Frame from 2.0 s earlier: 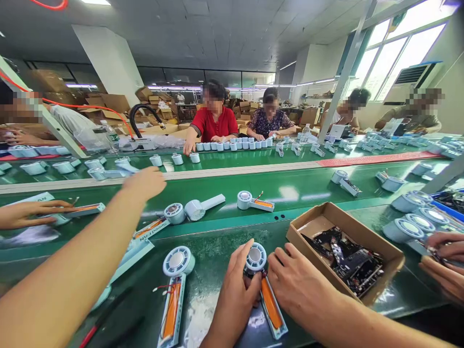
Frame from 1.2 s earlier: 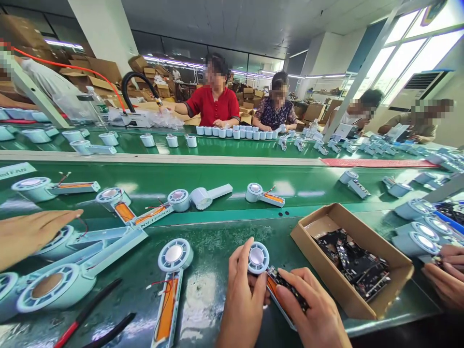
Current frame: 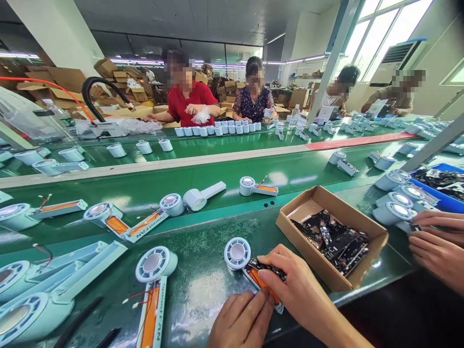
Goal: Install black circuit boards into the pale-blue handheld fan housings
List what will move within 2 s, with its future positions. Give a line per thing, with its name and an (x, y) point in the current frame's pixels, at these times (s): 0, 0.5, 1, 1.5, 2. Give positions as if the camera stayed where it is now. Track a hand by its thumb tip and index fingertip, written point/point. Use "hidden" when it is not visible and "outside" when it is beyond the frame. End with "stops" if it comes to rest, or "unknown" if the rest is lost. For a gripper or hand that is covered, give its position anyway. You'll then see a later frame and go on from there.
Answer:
black circuit board: (267, 270) (266, 269) (259, 277) (257, 275) (264, 289)
left hand: (264, 319)/(274, 301) (263, 308)/(275, 295) (233, 264)/(236, 242) (244, 271)/(238, 243) (249, 267)/(238, 238)
right hand: (265, 271)/(256, 268) (264, 270)/(254, 269) (259, 277)/(253, 269) (262, 283)/(254, 266) (272, 305)/(263, 299)

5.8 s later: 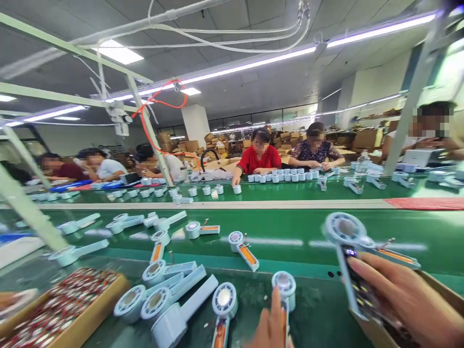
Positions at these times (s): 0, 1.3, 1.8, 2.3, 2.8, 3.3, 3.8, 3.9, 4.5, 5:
pale-blue handheld fan housing: (283, 307) hidden hidden outside outside outside stops

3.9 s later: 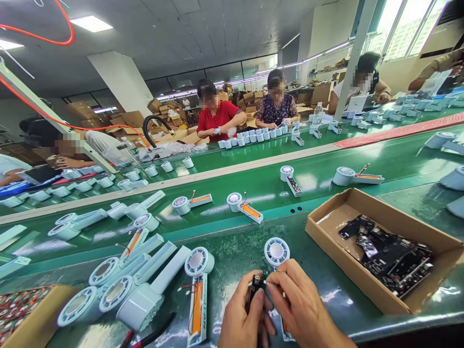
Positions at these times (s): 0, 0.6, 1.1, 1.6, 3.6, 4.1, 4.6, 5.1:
black circuit board: (255, 293) (257, 298) (263, 301) stops
left hand: (265, 285)/(263, 276) (262, 291)/(259, 276) (262, 300)/(263, 278) (270, 289)/(265, 275) (263, 296)/(264, 276) (261, 299)/(260, 272) (264, 303)/(264, 274) (266, 296)/(267, 273)
right hand: (275, 283)/(270, 291) (276, 281)/(271, 293) (275, 282)/(271, 297) (308, 293)/(295, 282) (272, 282)/(274, 300) (273, 290)/(278, 305) (275, 295)/(277, 310) (273, 290)/(279, 304)

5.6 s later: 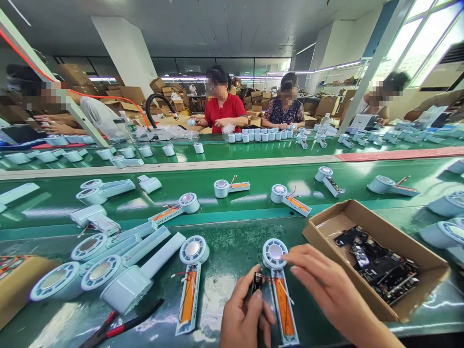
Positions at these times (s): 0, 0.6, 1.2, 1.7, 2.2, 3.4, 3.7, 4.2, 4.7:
black circuit board: (256, 291) (256, 291) (260, 293) (261, 296) (261, 295) (276, 319) (314, 261) (304, 279) (308, 284)
left hand: (263, 286)/(259, 268) (263, 284)/(257, 267) (265, 288)/(261, 269) (269, 290)/(271, 293) (264, 289)/(260, 272) (264, 303)/(264, 255) (288, 282)/(281, 242) (279, 270)/(278, 243) (278, 270)/(274, 237)
right hand: (294, 276)/(282, 276) (294, 295)/(280, 303) (279, 277)/(275, 280) (277, 281)/(271, 292) (277, 278)/(272, 288) (282, 303)/(259, 288) (301, 262)/(303, 249) (312, 289)/(301, 284) (307, 288)/(296, 279)

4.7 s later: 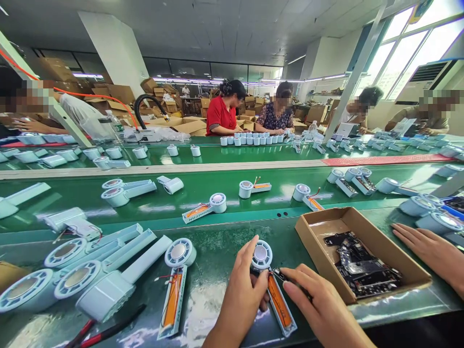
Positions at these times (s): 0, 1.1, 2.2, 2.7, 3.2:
pale-blue handheld fan housing: (270, 283) (266, 272) (276, 277) (278, 276) (284, 287)
black circuit board: (290, 281) (272, 276) (290, 287) (293, 285) (301, 306)
left hand: (262, 269)/(259, 238) (256, 271)/(256, 241) (269, 270)/(260, 240) (271, 271)/(262, 240) (273, 279)/(267, 245)
right hand: (289, 284)/(279, 277) (278, 290)/(273, 271) (294, 322)/(281, 294) (295, 315)/(279, 300) (281, 296)/(278, 303)

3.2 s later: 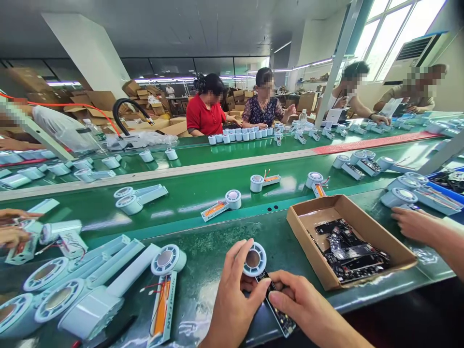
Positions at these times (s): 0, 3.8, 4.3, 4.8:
pale-blue handheld fan housing: (265, 285) (252, 180) stops
black circuit board: (277, 304) (254, 187) stops
pale-blue handheld fan housing: (222, 204) (222, 204) (222, 204) (254, 280)
right hand: (267, 293)/(266, 299) (282, 261)/(286, 259) unknown

